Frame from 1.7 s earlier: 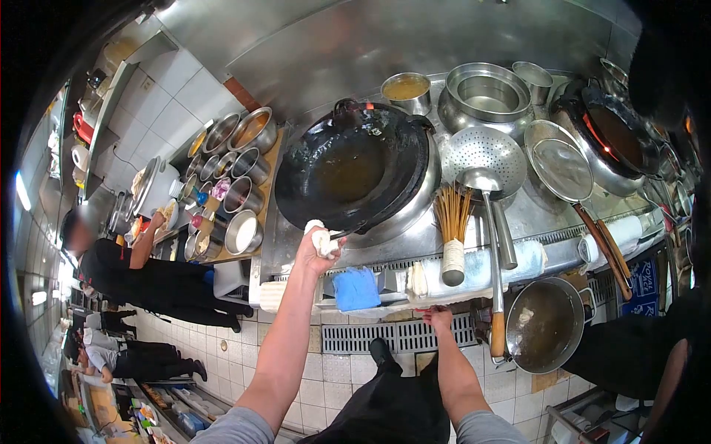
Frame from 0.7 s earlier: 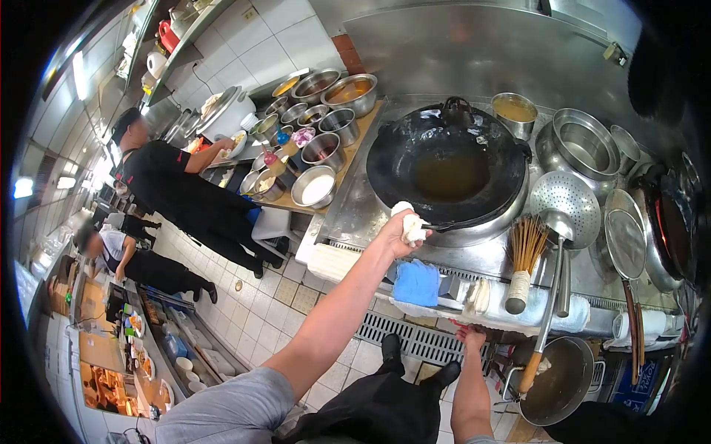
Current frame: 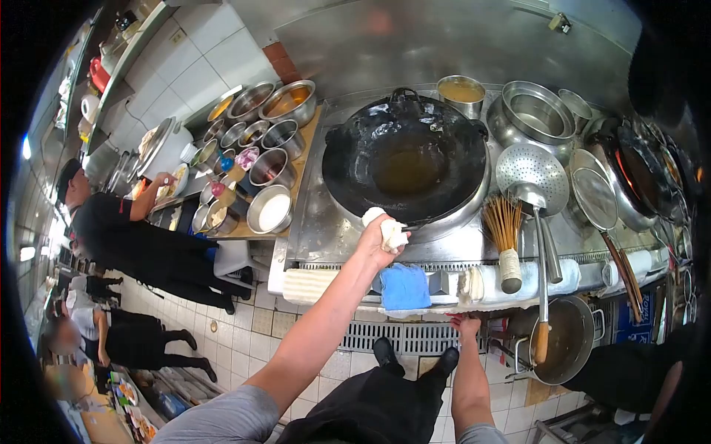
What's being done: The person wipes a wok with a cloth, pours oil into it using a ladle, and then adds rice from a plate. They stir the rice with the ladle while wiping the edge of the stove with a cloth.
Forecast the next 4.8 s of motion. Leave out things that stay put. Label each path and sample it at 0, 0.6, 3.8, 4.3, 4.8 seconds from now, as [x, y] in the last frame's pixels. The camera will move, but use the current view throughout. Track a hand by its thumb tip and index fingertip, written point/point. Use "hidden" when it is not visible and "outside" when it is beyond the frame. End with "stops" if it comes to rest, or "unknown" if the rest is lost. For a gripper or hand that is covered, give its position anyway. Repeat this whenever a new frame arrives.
black wok: [404, 162] [405, 162] hidden hidden [251, 99]
white cloth: [388, 230] [389, 229] hidden hidden [201, 131]

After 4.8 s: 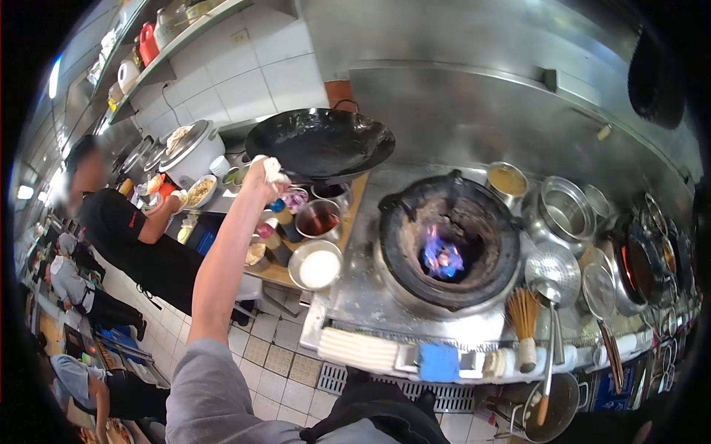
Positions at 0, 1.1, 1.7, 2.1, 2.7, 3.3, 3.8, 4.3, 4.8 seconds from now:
black wok: [321, 144] [454, 243] [455, 235] [455, 244] stops
white cloth: [271, 170] [433, 312] [434, 308] [437, 310] [456, 355] [447, 361] stops
steel ladle with wooden handle: [551, 350] [443, 187] [357, 165] [407, 191] [501, 262] [495, 267] [486, 298] [491, 292] [495, 287]
left hand: [279, 164]/[286, 171] [436, 309]/[428, 305] [434, 299]/[427, 304] [441, 303]/[431, 303] [458, 370]/[449, 350] [429, 417]/[416, 398] outside unknown
right hand: [543, 439]/[537, 438] [444, 256]/[443, 250] [348, 182]/[351, 184] [418, 226]/[403, 220] [525, 314]/[518, 306] [525, 356]/[523, 345] [487, 396]/[493, 377] unknown

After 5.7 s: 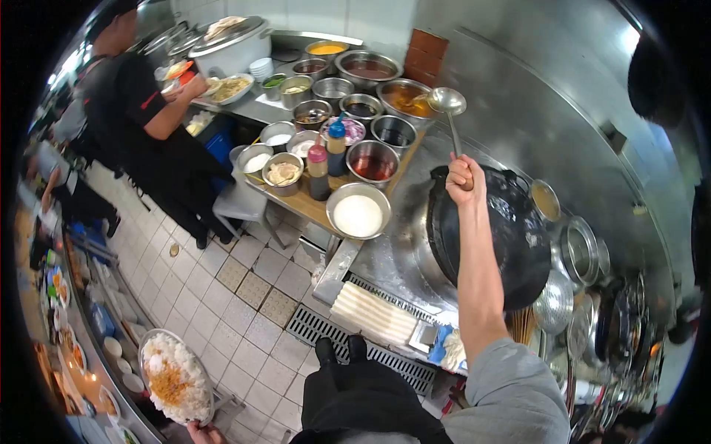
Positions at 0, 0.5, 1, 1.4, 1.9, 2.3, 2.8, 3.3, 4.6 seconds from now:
steel ladle with wooden handle: [454, 135] [508, 279] [549, 329] [568, 319] [563, 304] [560, 303] [549, 324] [564, 333] [550, 307]
shallow steel rice bowl: [176, 377] [267, 291] [469, 289] [524, 280] [529, 271] [521, 259] [516, 266] [535, 264] [543, 219]
left hand: [192, 420]/[187, 412] [234, 331]/[236, 316] [405, 300]/[407, 286] [469, 281]/[470, 269] [478, 259]/[482, 251] [477, 243]/[481, 235] [481, 248]/[482, 242] [510, 241]/[510, 239] [523, 218]/[520, 218]
right hand: [462, 158]/[456, 158] [500, 324]/[498, 315] [519, 387]/[524, 371] [539, 399]/[543, 385] [561, 374]/[564, 362] [563, 370]/[562, 364] [546, 388]/[543, 383] [559, 387]/[555, 384] [550, 356]/[543, 362]

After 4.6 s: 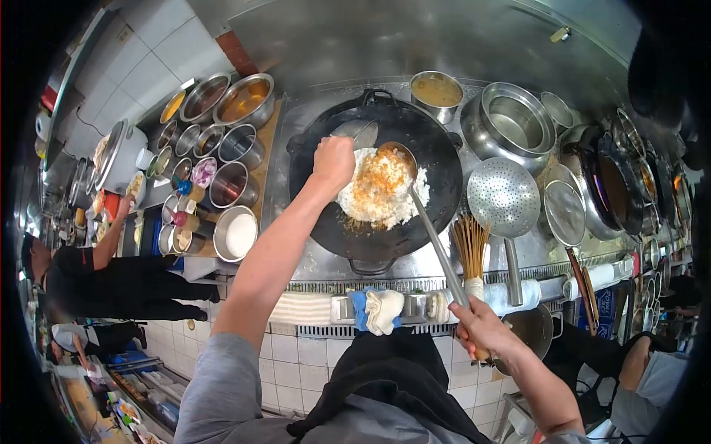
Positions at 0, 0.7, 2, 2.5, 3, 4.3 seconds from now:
steel ladle with wooden handle: [433, 239] [459, 227] [404, 236] [409, 298] [418, 279] [426, 256]
shallow steel rice bowl: [353, 142] [357, 153] outside outside hidden hidden
left hand: [344, 152]/[346, 152] [328, 164]/[326, 163] outside outside [371, 334]/[357, 323] [391, 322]/[382, 298]
right hand: [456, 307]/[457, 314] [499, 305]/[504, 275] [444, 277]/[446, 255] [432, 345]/[440, 311] [461, 345]/[460, 310] [469, 319]/[467, 280]

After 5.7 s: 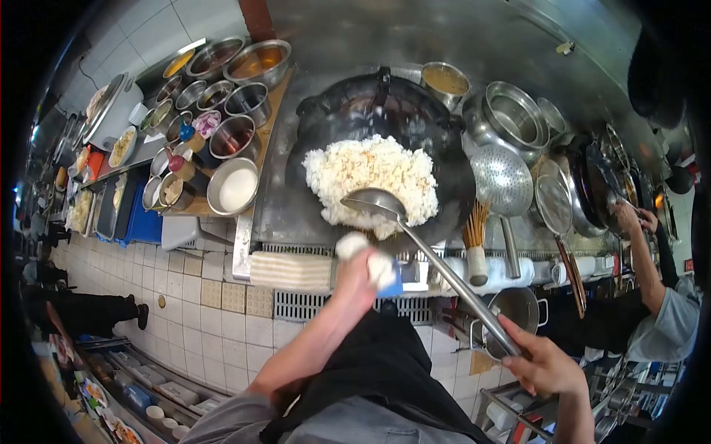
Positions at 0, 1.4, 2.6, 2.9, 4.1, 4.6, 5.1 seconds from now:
black wok: [380, 169] [382, 148] [378, 160] [373, 156] [368, 140] stops
white cloth: [368, 259] [359, 217] [357, 247] [352, 235] [338, 210] [267, 302] [281, 322]
steel ladle with wooden handle: [442, 269] [423, 230] [418, 130] [436, 129] [387, 96] [459, 91] [399, 113]
left hand: [373, 245]/[375, 242] [366, 214]/[368, 215] [361, 252]/[363, 249] [355, 234]/[358, 236] [341, 202]/[344, 205] [274, 291]/[272, 285] [289, 314]/[284, 309]
right hand: [508, 361]/[504, 317] [453, 286]/[453, 259] [497, 25]/[495, 61] [520, 6]/[524, 42] [435, 15]/[439, 42] [535, 14]/[535, 36] [461, 55]/[459, 82]

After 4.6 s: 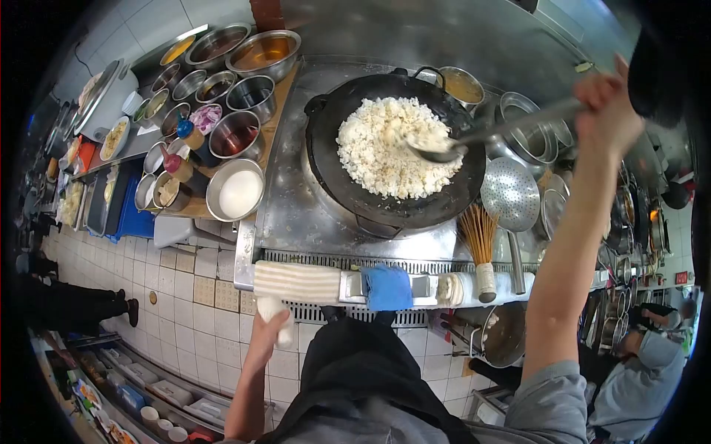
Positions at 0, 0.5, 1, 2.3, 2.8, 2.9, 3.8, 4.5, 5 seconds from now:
black wok: [398, 151] [398, 151] [398, 151] [398, 151] [398, 151] [398, 151] [413, 176] [411, 189] [400, 213]
white cloth: [276, 319] [290, 338] [291, 348] [296, 331] [324, 311] [335, 298] [376, 267] [370, 282] [359, 318]
steel ladle with wooden handle: [511, 124] [454, 144] [435, 123] [421, 96] [469, 123] [499, 163] [502, 169] [515, 159] [537, 161]
left hand: [285, 310]/[281, 302] [300, 332]/[294, 326] [301, 343]/[296, 339] [305, 327]/[299, 319] [328, 307]/[329, 299] [340, 291]/[341, 284] [382, 259]/[385, 255] [376, 278]/[375, 277] [369, 304]/[370, 299]
right hand: [603, 65]/[599, 87] [530, 93]/[521, 121] [466, 40]/[465, 71] [461, 19]/[473, 48] [544, 56]/[542, 80] [571, 90]/[565, 122] [590, 129]/[588, 148] [613, 93]/[608, 118] [642, 89]/[638, 118]

